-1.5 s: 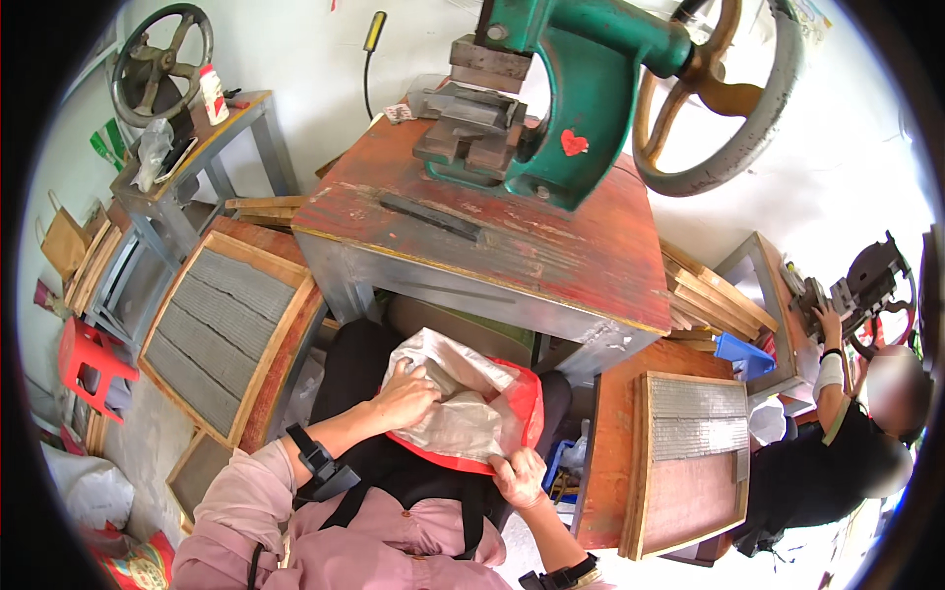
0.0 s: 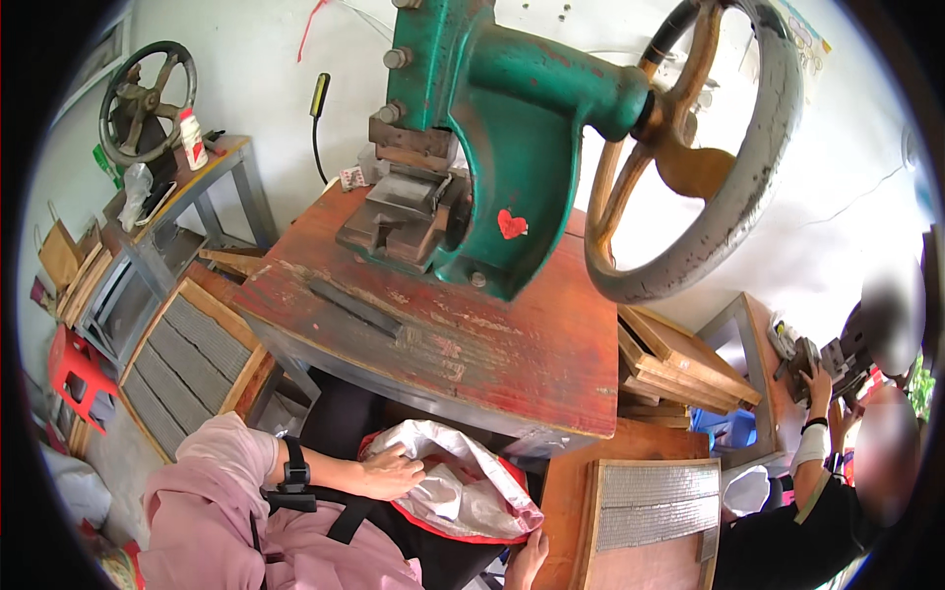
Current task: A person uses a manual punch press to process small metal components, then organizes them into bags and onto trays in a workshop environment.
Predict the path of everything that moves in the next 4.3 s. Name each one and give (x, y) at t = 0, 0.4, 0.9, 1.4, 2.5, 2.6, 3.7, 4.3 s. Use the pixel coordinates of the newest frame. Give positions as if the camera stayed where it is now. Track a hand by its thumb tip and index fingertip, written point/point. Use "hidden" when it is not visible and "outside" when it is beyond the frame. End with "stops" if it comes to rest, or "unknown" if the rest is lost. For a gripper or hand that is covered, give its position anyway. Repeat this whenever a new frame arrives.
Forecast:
bunch of thin metal strips: hidden hidden hidden (435, 304) (355, 307) (356, 307) (354, 308) (353, 300)
left hand: (406, 494)/(412, 476) (431, 381)/(431, 365) (444, 203)/(438, 197) (411, 297)/(426, 293) (341, 305)/(346, 293) stops
right hand: (541, 530)/(535, 527) (554, 535)/(552, 533) (547, 494)/(550, 490) (509, 387)/(501, 370) (459, 207)/(469, 203) (458, 206)/(467, 203) (457, 203)/(477, 198) (368, 317)/(380, 286)

